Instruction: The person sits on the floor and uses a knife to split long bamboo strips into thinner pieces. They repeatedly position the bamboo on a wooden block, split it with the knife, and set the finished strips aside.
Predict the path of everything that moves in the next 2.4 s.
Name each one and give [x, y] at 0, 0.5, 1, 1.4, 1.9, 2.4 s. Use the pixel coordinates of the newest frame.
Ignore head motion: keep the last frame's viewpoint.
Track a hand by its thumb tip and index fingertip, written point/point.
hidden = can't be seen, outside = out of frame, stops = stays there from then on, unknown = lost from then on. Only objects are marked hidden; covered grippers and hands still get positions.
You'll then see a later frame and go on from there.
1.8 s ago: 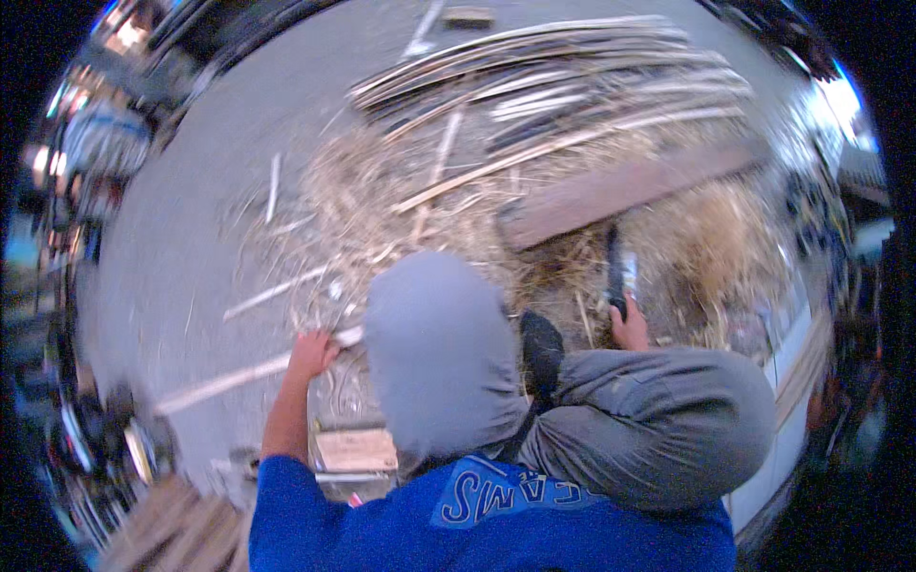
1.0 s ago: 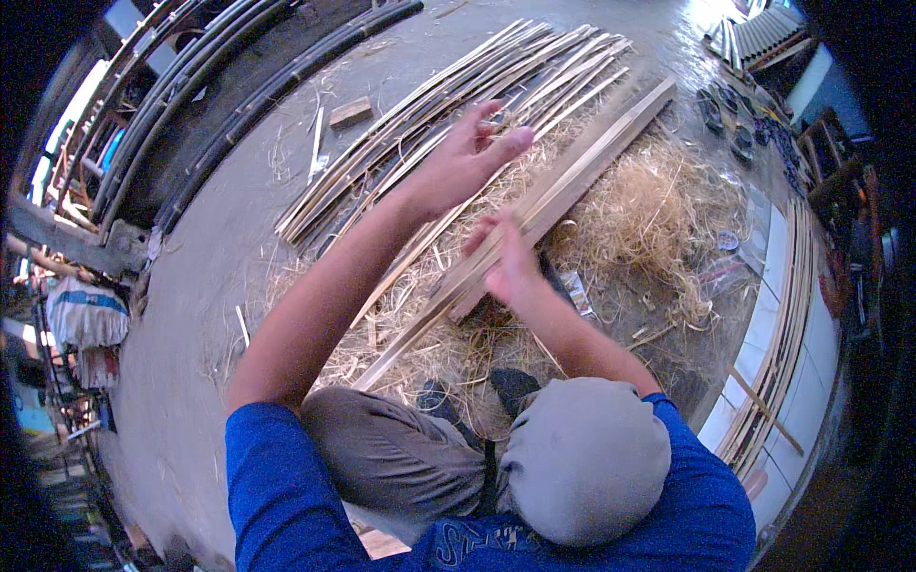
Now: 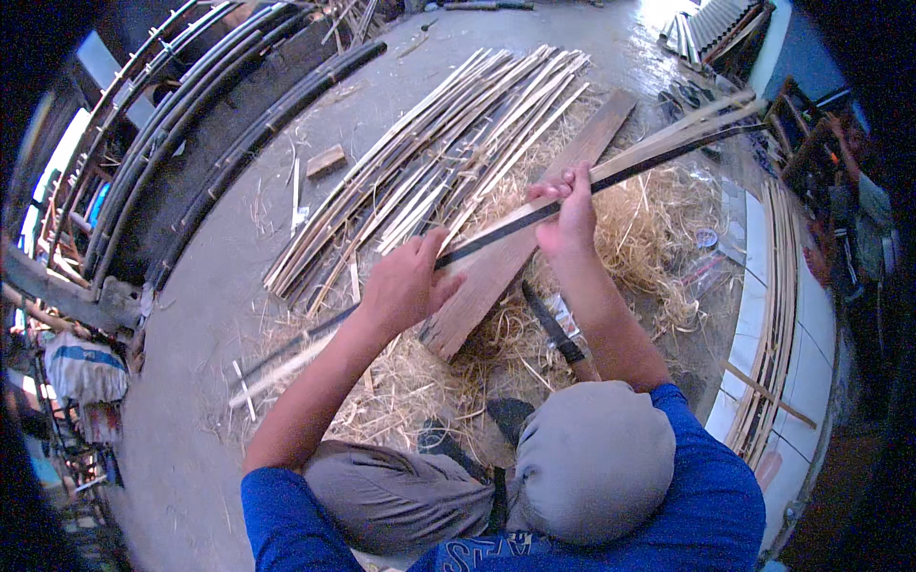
bundle of thin split bamboo strips: [508, 226] [574, 149] [544, 122] [536, 103] [616, 83] outside
left hand: [456, 275]/[438, 240] [448, 277]/[424, 282] [452, 243]/[430, 248] [458, 225]/[433, 236] [492, 235]/[470, 235] [379, 210]/[354, 213]
right hand: [583, 163]/[563, 180] [595, 146]/[586, 156] [519, 168]/[527, 148] [497, 136]/[501, 136] [557, 105]/[523, 111] unknown

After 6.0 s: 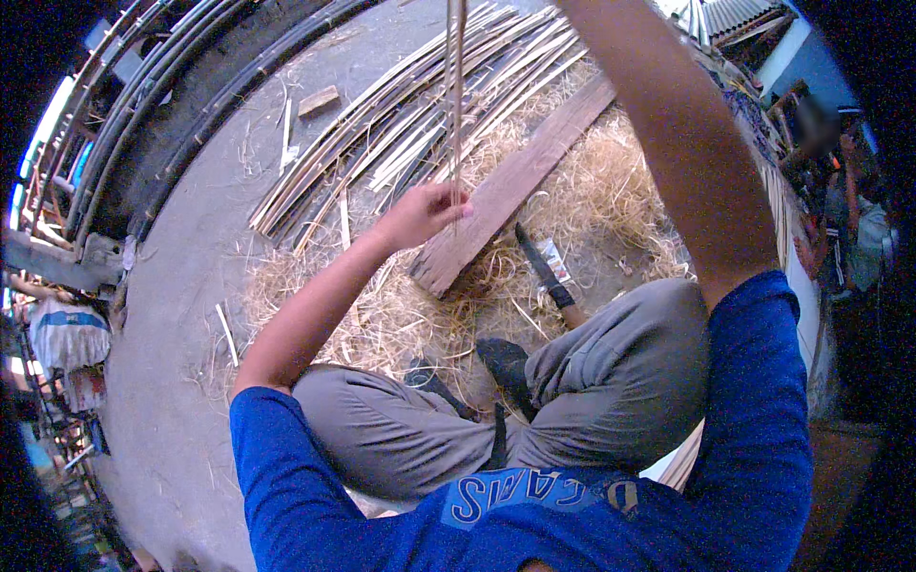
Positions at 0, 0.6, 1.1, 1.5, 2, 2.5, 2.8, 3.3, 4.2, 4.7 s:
bundle of thin split bamboo strips: [457, 71] [453, 68] [498, 132] [477, 176] [478, 162] [462, 156] [455, 166] [483, 222] [518, 191] [450, 159]
left hand: [464, 210]/[461, 202] [453, 200]/[448, 202] [458, 192]/[448, 229] [475, 195]/[489, 215] [476, 188]/[474, 209] [438, 200]/[423, 232] [392, 253]/[371, 282] [353, 376]/[357, 391] [479, 233]/[469, 258] [420, 211]/[413, 239]

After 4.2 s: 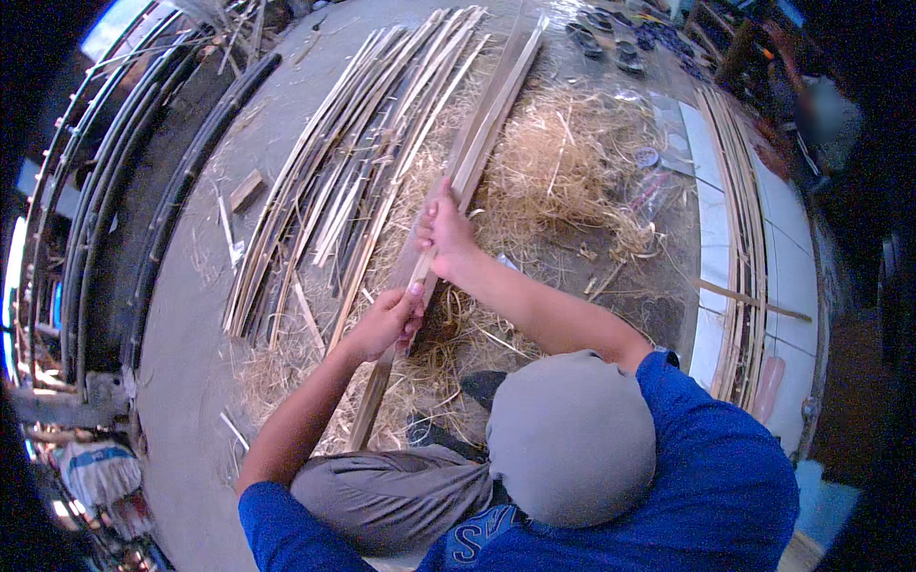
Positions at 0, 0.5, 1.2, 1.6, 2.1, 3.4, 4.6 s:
bundle of thin split bamboo strips: [442, 229] [367, 220] [407, 234] [406, 213] [382, 228] [375, 253] [387, 261]
thin bamboo shaving tie: hidden hidden hidden hidden hidden [477, 144] [732, 100]
left hand: [417, 286]/[418, 313] [356, 283]/[359, 311] [381, 299]/[378, 327] [378, 290]/[378, 316] [368, 286]/[372, 314] [371, 283]/[377, 309] [382, 290]/[386, 314]
right hand: [444, 181]/[434, 217] [385, 206]/[390, 186] [563, 543]/[513, 482] [585, 550]/[553, 474] [593, 114]/[589, 117] [501, 156]/[495, 139] [654, 94]/[650, 79]

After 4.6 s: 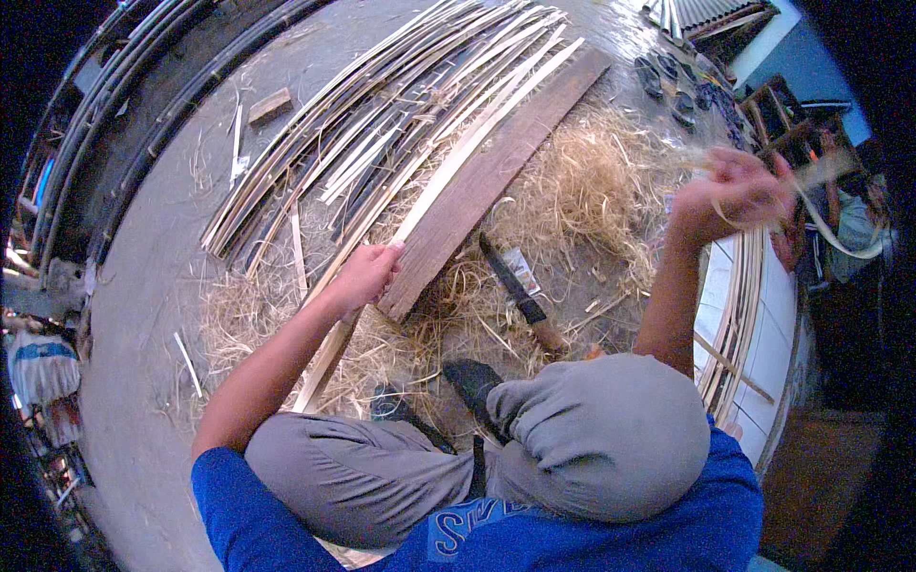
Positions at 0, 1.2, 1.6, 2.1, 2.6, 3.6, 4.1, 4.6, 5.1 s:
bundle of thin split bamboo strips: [415, 217] [418, 254] [421, 252] [415, 244] [395, 233] [405, 244] [413, 247] [428, 240] [432, 241]
thin bamboo shaving tie: [801, 200] [421, 272] [421, 269] [419, 269] [412, 263] [399, 270] [403, 265] [413, 262] [420, 260]
left hand: [400, 245]/[395, 272] [417, 266]/[418, 282] [417, 268]/[417, 283] [408, 256]/[413, 270] [389, 252]/[390, 268] [403, 257]/[401, 274] [403, 258]/[403, 282] [411, 260]/[413, 283] [413, 259]/[414, 283]
right hand: [744, 166]/[740, 151] [423, 272]/[418, 274] [422, 269]/[426, 262] [434, 257]/[418, 269] [531, 184]/[524, 194] [412, 270]/[412, 274] [416, 270]/[414, 277] [425, 265]/[423, 274] [432, 262]/[433, 263]

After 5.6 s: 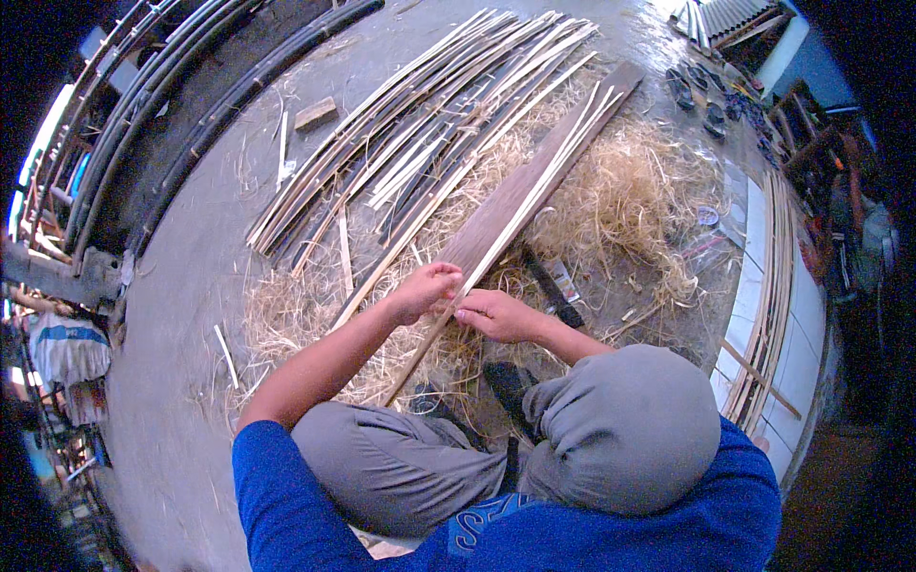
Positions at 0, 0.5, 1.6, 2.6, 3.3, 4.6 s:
bundle of thin split bamboo strips: [478, 272] [493, 269] [485, 267] [496, 260] [499, 171] [737, 426]
thin bamboo shaving tie: [457, 297] [479, 295] [474, 286] [460, 280] [489, 167] hidden
left hand: [462, 276]/[463, 280] [482, 291]/[469, 292] [480, 268]/[480, 269] [438, 264]/[442, 270] [478, 213]/[477, 238] [511, 247]/[519, 229]
right hand: [461, 317]/[459, 317] [468, 326]/[474, 331] [478, 293]/[473, 299] [515, 224]/[503, 236] [515, 205]/[558, 159] [721, 465]/[728, 468]

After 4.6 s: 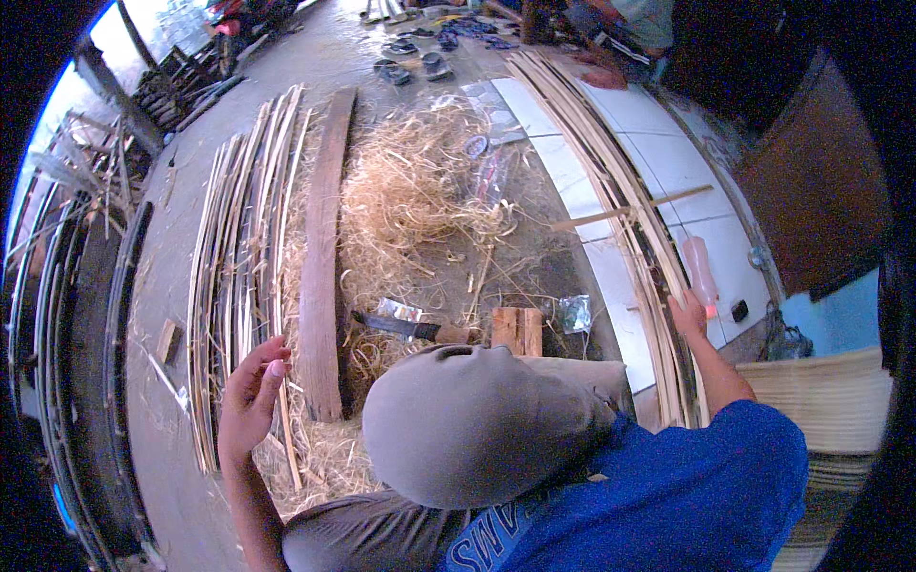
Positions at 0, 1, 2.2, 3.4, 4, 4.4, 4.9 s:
long knife with dark blade: [412, 329] [398, 326] [337, 417] [374, 486] [352, 352] [349, 404] [343, 403]
bamboo strip with dark skin: hidden hidden [236, 304] [318, 307] [312, 305] stops
left hand: [277, 364]/[281, 344] [277, 406]/[270, 412] [244, 314]/[253, 319] [317, 293]/[315, 298] [326, 439]/[313, 435] [350, 437]/[346, 445] [336, 439]/[353, 446]
right hand: [670, 297]/[681, 291] [442, 334]/[431, 311] [383, 402]/[361, 387] [414, 440]/[396, 434] [389, 362]/[369, 343] [390, 370]/[379, 358] [380, 380]/[372, 367]

